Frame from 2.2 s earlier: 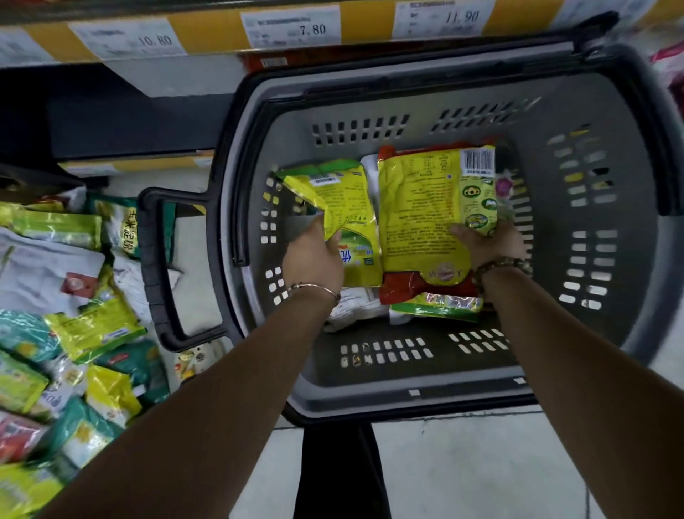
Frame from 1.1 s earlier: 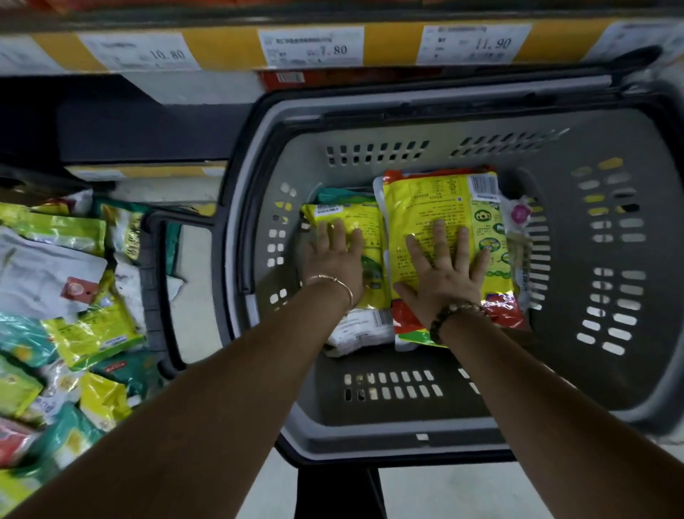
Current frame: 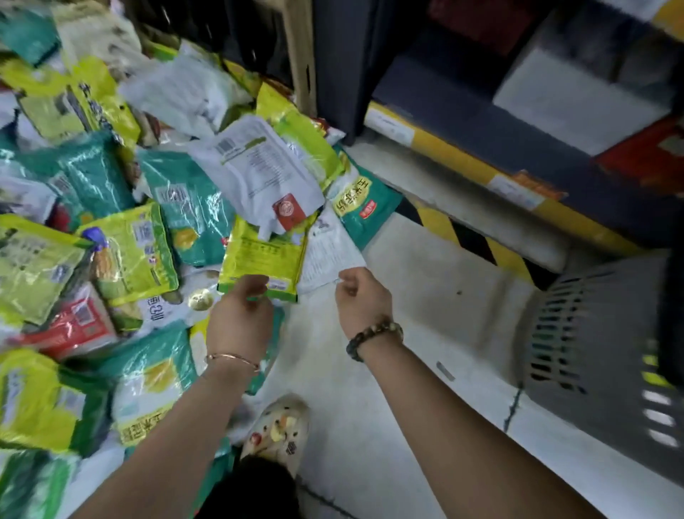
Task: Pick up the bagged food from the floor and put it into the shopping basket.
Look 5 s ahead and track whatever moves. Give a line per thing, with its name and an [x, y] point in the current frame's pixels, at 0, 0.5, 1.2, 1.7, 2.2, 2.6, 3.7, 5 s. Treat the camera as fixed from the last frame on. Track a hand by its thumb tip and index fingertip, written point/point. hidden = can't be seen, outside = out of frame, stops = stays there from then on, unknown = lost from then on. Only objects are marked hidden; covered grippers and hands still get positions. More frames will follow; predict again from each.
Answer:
small yellow-green seasoning bag: [264, 257] [263, 258] [280, 288] [256, 276] [234, 269] [222, 272] [614, 325] outside
white pouch with red logo: [256, 174] [256, 174] [256, 174] [270, 163] [273, 163] [271, 191] outside outside
left hand: [258, 295]/[262, 275] [223, 268]/[227, 253] [268, 274]/[263, 272] [260, 277]/[248, 269] [236, 268]/[228, 263] [227, 270]/[216, 266] [559, 310]/[579, 278] outside
right hand: [343, 285]/[337, 274] [270, 251]/[305, 257] [297, 278]/[294, 265] [278, 194]/[295, 177] [280, 189]/[320, 146] [268, 177]/[294, 186] outside outside

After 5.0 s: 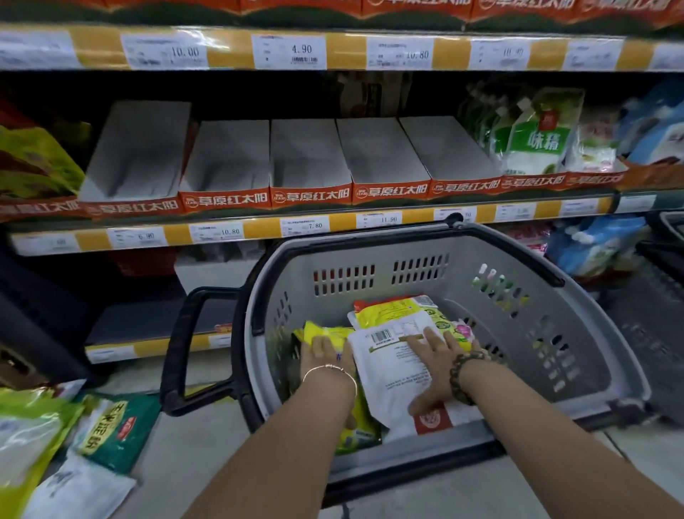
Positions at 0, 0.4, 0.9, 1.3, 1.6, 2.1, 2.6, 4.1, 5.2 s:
small yellow-green seasoning bag: [337, 380] [344, 394] [322, 400] stops
white pouch with red logo: [406, 372] [406, 370] [400, 408] stops
yellow spouted pouch: outside outside outside outside outside outside outside outside [93, 334]
teal corn starch bag: outside outside outside outside outside outside outside outside [262, 319]
left hand: [348, 389]/[341, 336] [345, 397]/[331, 356] [347, 346]/[343, 328] [114, 350]/[124, 314] outside outside outside outside [63, 329]/[81, 321]
right hand: [411, 408]/[408, 333] [439, 405]/[423, 336] [421, 401]/[409, 325] [240, 346]/[241, 287] outside outside outside outside [278, 255]/[308, 221]

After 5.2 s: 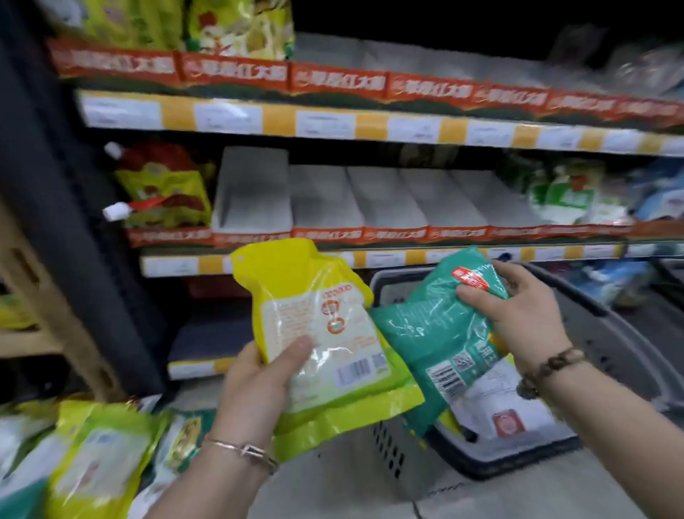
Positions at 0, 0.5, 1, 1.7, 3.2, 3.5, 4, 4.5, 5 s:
yellow spouted pouch: [321, 342] [483, 333] [494, 375] [486, 382] [480, 408] stops
teal corn starch bag: [444, 334] [595, 334] [565, 369] [550, 360] [530, 351] stops
white corn starch bag with green text: [155, 498] [155, 498] [155, 498] [155, 498] [155, 498] [155, 498] [155, 498] [155, 498] outside
left hand: [318, 337]/[313, 332] [476, 326]/[471, 322] [500, 360]/[478, 359] [523, 405]/[497, 340] [349, 352]/[325, 312] [190, 431]/[168, 392] [97, 516]/[80, 483] outside/[102, 502] outside/[120, 507]
right hand: [457, 287]/[475, 264] [588, 292]/[607, 288] [545, 339]/[543, 330] [539, 392]/[518, 356] [354, 344]/[348, 306] [204, 408]/[201, 366] [173, 480]/[180, 454] [158, 503]/[191, 467] [179, 495]/[184, 482]

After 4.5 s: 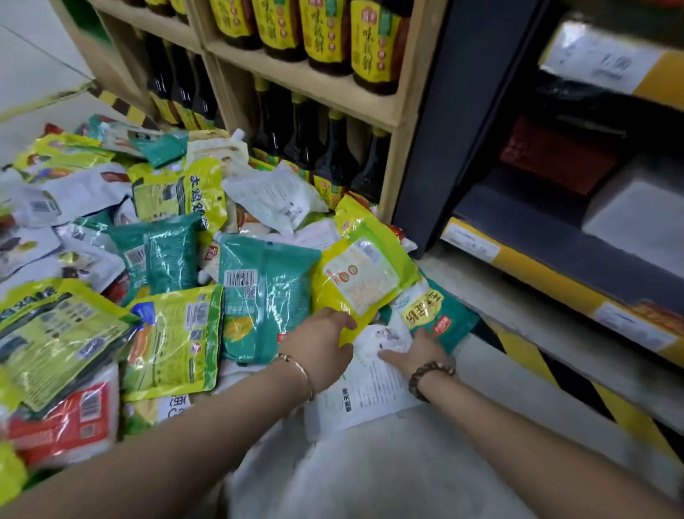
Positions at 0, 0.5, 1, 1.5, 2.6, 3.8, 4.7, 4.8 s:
white corn starch bag with green text: [363, 380] [405, 395] [394, 444] [365, 411] [406, 341] hidden outside outside
teal corn starch bag: [433, 310] [433, 310] [433, 310] [425, 320] [532, 327] hidden outside outside
left hand: [350, 335]/[354, 314] [379, 371]/[363, 330] [400, 420]/[400, 405] [360, 383]/[362, 372] [402, 325]/[400, 305] unknown
right hand: [380, 348]/[414, 339] [417, 368]/[434, 363] [396, 352]/[406, 345] [414, 292]/[437, 275] [580, 311]/[573, 321] unknown

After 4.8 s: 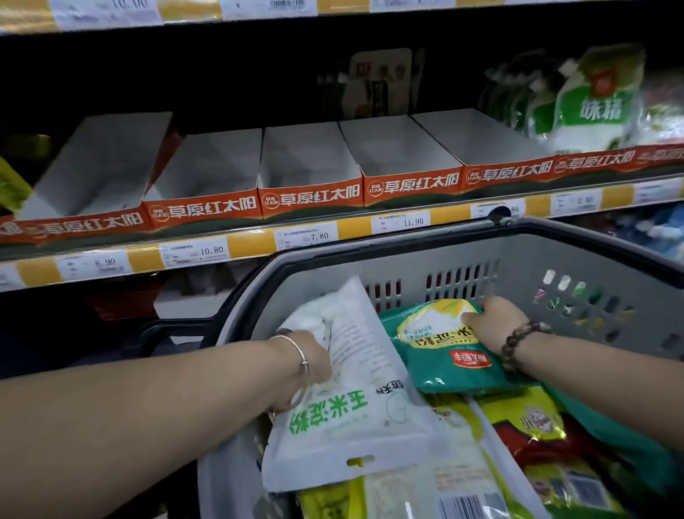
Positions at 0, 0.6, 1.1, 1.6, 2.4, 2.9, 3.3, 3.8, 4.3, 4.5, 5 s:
white corn starch bag with green text: [347, 391] [342, 406] [331, 416] stops
teal corn starch bag: [447, 345] [440, 362] [434, 363] stops
left hand: [318, 357]/[313, 348] [392, 418]/[369, 339] [391, 425]/[368, 349] [264, 308]/[269, 261] outside outside outside outside outside outside outside
right hand: [463, 310]/[474, 309] [409, 370]/[402, 332] [401, 402]/[394, 344] [285, 321]/[285, 265] outside outside outside outside outside outside outside

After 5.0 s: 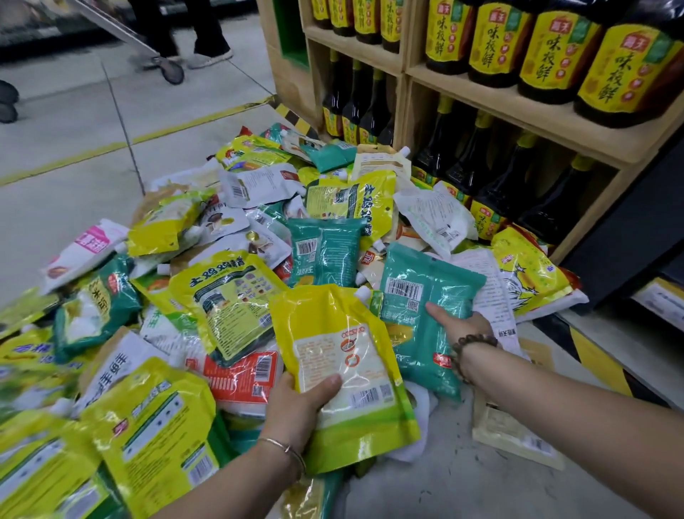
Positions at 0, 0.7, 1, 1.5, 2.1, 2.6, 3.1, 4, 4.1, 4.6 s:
yellow spouted pouch: [340, 372] [380, 347] [486, 343] outside hidden hidden hidden hidden hidden hidden
teal corn starch bag: [427, 319] [503, 330] [683, 381] outside hidden hidden hidden hidden hidden hidden
left hand: [339, 382]/[325, 364] [383, 361]/[369, 344] [471, 352]/[461, 335] outside/[668, 365] unknown
right hand: [428, 297]/[468, 310] [533, 315]/[526, 321] outside outside unknown

